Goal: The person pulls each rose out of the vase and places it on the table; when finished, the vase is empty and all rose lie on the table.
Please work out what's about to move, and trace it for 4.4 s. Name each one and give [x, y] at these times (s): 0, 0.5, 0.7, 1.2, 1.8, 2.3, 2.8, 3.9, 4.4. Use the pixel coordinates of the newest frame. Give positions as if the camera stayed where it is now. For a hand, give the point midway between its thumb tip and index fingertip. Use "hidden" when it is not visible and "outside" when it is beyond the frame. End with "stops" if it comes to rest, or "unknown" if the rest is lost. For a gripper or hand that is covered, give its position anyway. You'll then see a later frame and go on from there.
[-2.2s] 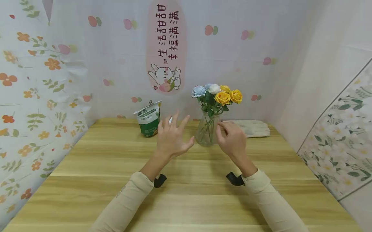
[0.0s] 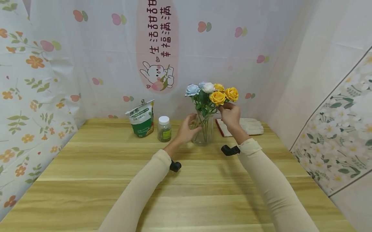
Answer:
yellow rose: [231, 94] [239, 90] [245, 87] [268, 79] [315, 63] [290, 81] [256, 91] [244, 111] [241, 128]
right hand: [222, 105] [227, 100] [231, 97] [246, 89] [280, 86] [267, 106] [254, 126] [249, 139] [251, 151]

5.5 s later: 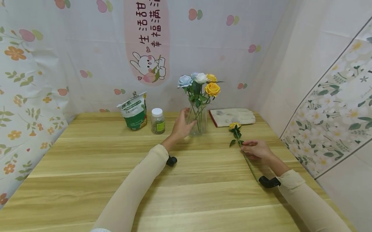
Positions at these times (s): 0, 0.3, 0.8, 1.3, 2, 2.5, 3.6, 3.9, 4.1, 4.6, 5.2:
yellow rose: [212, 90] [212, 90] [212, 90] [212, 90] [212, 90] [212, 90] [206, 88] [213, 81] [221, 79] [224, 80] [227, 80]
right hand: [244, 146] [245, 143] [239, 135] [226, 123] [215, 105] [216, 97] [206, 102] [210, 97] [215, 94] [212, 96] [211, 97]

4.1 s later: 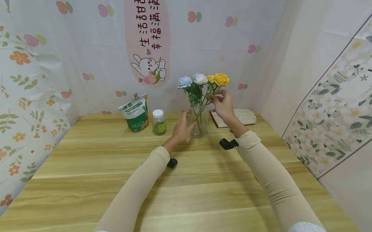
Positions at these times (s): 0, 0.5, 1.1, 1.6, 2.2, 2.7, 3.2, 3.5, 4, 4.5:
yellow rose: [221, 80] [224, 81] [227, 81] [221, 81] [226, 70] [246, 59] [263, 45] [261, 51] [245, 70] [237, 88]
right hand: [215, 95] [212, 96] [211, 97] [208, 98] [211, 94] [224, 83] [235, 80] [236, 88] [233, 107] [230, 123]

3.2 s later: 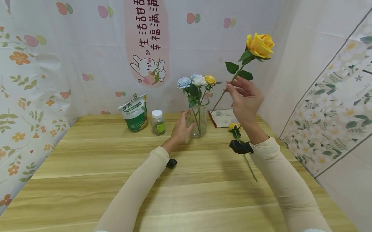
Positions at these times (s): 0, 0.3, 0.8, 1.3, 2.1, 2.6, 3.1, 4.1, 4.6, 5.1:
yellow rose: [260, 46] [258, 52] [243, 70] [235, 88] [230, 104] [226, 113] [225, 122] [222, 127] stops
right hand: [233, 80] [234, 88] [231, 107] [229, 123] [228, 137] [227, 143] [228, 150] stops

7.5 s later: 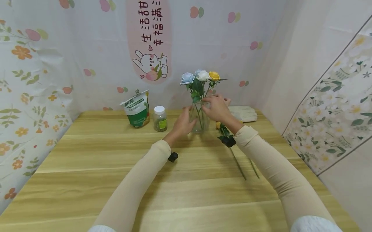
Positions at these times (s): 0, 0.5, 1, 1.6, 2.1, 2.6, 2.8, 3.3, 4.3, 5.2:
white rose: [203, 76] [210, 76] [214, 72] [219, 70] [215, 66] [229, 58] [235, 52] [247, 44] [247, 65] [226, 101]
right hand: [203, 103] [205, 102] [207, 97] [210, 94] [209, 92] [216, 84] [220, 79] [225, 74] [230, 98] [224, 132]

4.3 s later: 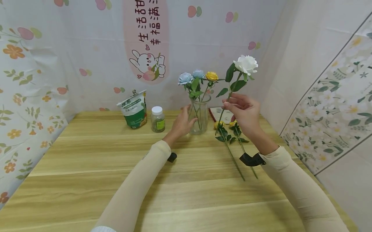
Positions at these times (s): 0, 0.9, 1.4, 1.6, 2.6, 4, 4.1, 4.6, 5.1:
white rose: [245, 65] [224, 102] [216, 112] [215, 115] [210, 130] stops
right hand: [229, 99] [222, 132] [220, 140] [220, 143] [218, 153] [222, 141] [221, 136] [217, 110] [213, 96]

